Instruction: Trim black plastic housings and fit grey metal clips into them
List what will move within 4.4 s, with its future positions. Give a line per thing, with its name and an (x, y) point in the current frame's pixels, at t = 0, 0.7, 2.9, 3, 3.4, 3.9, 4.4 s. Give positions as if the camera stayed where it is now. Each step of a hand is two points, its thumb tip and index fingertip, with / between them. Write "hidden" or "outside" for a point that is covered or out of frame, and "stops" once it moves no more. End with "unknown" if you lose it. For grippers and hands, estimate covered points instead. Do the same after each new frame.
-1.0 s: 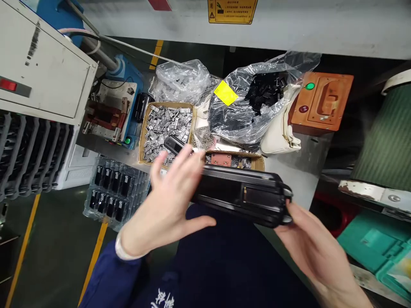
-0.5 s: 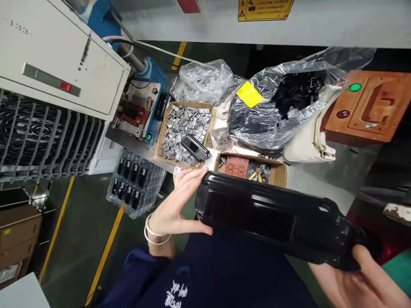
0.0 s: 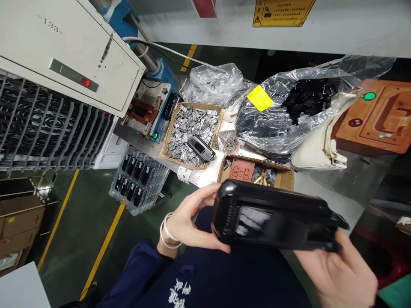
black plastic housing: (276, 217) (263, 228) (230, 212) (245, 210) (240, 184) (244, 176) (255, 186)
left hand: (231, 266)/(223, 184) (262, 296)/(252, 245) (215, 213)/(220, 211) (211, 203)/(217, 200) (197, 168)/(213, 166) (232, 198)/(224, 154) (201, 168)/(224, 159)
right hand: (334, 230)/(318, 216) (275, 192)/(266, 191) unknown

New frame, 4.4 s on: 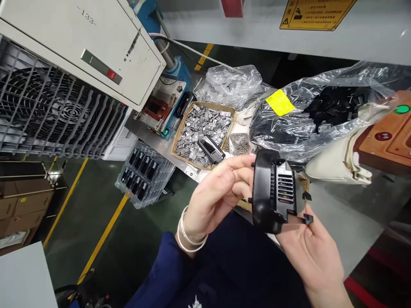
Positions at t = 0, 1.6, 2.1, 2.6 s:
black plastic housing: (277, 192) (264, 217) (302, 228) (339, 240)
right hand: (296, 210)/(287, 190) (277, 239)/(247, 226) unknown

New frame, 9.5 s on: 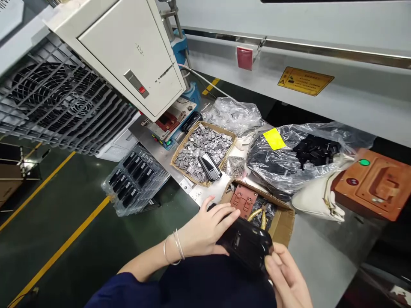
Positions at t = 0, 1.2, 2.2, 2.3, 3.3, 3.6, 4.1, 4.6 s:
black plastic housing: (243, 240) (186, 163) (214, 217) (212, 210) (212, 187) (201, 187) (189, 174) (186, 156)
grey metal clip: hidden hidden (258, 251) (244, 240) (219, 202) (205, 197) (191, 178) hidden
left hand: (232, 259)/(239, 212) (181, 176)/(178, 152) (192, 228)/(215, 187) (194, 221)/(214, 185) (200, 188)/(210, 167) (192, 185)/(202, 172) (185, 183)/(190, 167) (193, 165)/(196, 147)

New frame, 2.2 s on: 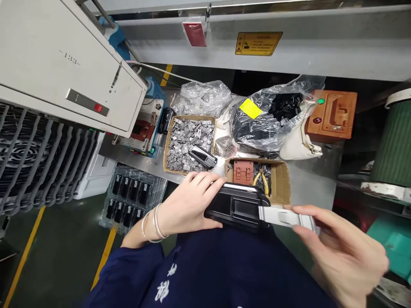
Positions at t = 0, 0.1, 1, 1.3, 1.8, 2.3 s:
black plastic housing: (234, 206) (229, 200) (222, 181) (209, 183) (190, 176) (179, 159)
grey metal clip: (286, 218) (272, 215) (235, 192) (217, 191) (195, 180) hidden
left hand: (219, 225)/(224, 179) (217, 218)/(222, 177) (211, 187)/(212, 163) (198, 186)/(203, 169) (189, 185)/(187, 168) (189, 165)/(185, 147)
right hand: (286, 217)/(288, 210) (270, 218)/(275, 212) (240, 193)/(250, 167) (220, 190)/(218, 194) (195, 180)/(199, 189) (281, 116)/(282, 112)

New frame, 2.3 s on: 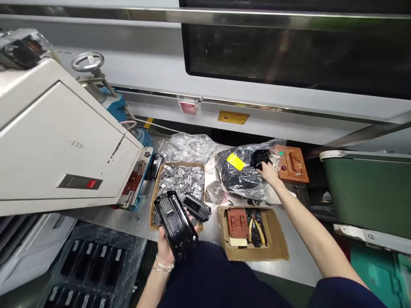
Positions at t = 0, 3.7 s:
black plastic housing: (175, 224) (116, 246)
left hand: (187, 228)/(182, 208) (102, 266)/(131, 231)
right hand: (260, 168)/(259, 164) (119, 267)/(128, 235)

